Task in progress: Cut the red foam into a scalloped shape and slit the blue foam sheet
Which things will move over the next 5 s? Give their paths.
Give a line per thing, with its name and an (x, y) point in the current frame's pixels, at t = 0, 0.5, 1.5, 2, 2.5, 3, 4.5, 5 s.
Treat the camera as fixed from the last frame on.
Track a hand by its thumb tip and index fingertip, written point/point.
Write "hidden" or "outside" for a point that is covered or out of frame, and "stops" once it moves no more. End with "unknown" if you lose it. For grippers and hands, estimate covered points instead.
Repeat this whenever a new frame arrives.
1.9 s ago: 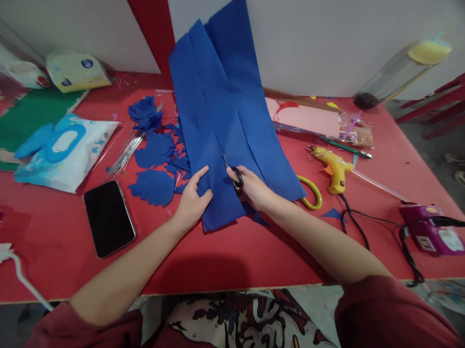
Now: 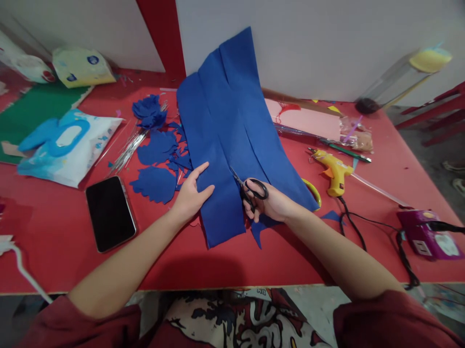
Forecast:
black-handled scissors: (246, 189) (245, 189) (245, 190) (244, 189) (244, 187) (242, 187) (240, 179) (238, 179)
right hand: (242, 180)/(245, 191) (241, 181)/(246, 191) (241, 181)/(245, 189) (236, 183)/(245, 189) (236, 181)/(244, 187) (236, 179)/(244, 187) (232, 172)/(241, 182) (231, 172)/(240, 182)

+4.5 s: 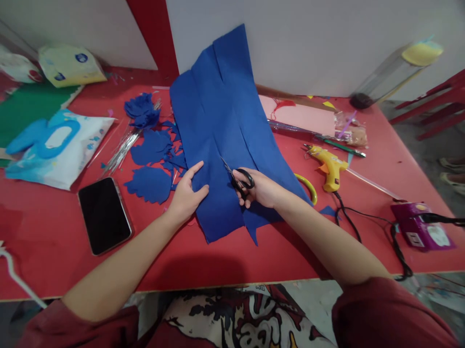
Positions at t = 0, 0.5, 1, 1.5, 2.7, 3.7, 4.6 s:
right hand: (227, 170)/(236, 180) (225, 171)/(236, 180) (227, 173)/(235, 181) (226, 174)/(235, 182) (223, 171)/(232, 180) (222, 172)/(233, 179) (221, 162)/(224, 173)

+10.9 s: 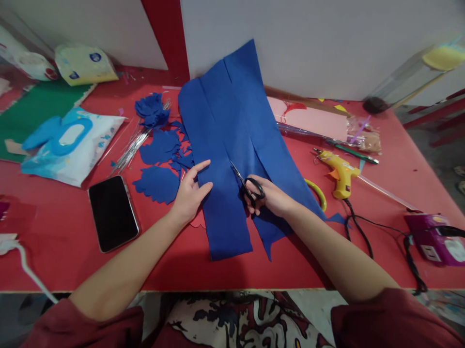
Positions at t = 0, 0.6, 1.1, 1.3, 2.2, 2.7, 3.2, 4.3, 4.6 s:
large blue foam sheet: (234, 148) (235, 157) (235, 156) (235, 156) (235, 157) (236, 159) stops
right hand: (243, 181)/(248, 190) (247, 182)/(250, 193) (241, 183)/(249, 190) (241, 183)/(250, 188) (241, 182)/(249, 189) (240, 178)/(247, 187) (240, 179)/(248, 187) (240, 172)/(246, 185) (240, 173)/(246, 185)

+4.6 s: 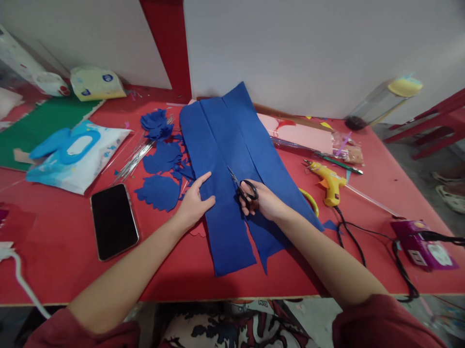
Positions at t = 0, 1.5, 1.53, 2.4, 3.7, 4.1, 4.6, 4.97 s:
black-handled scissors: (241, 189) (238, 188) (239, 188) (237, 183) (234, 177) stops
right hand: (238, 181)/(244, 193) (233, 183)/(242, 191) (232, 183)/(242, 191) (229, 177)/(239, 187) (227, 171)/(234, 180) stops

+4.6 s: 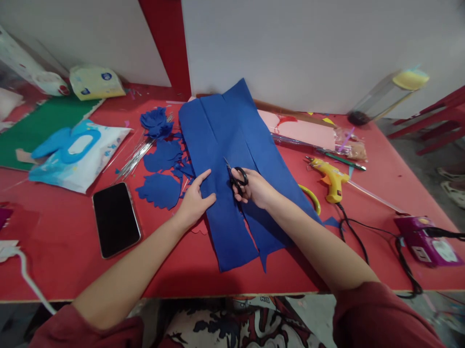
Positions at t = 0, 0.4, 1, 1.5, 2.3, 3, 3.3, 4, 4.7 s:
left hand: (219, 193)/(212, 171) (218, 193)/(211, 171) (218, 194)/(212, 170) (219, 193)/(211, 171) (219, 196)/(210, 168) (215, 179)/(207, 158) stops

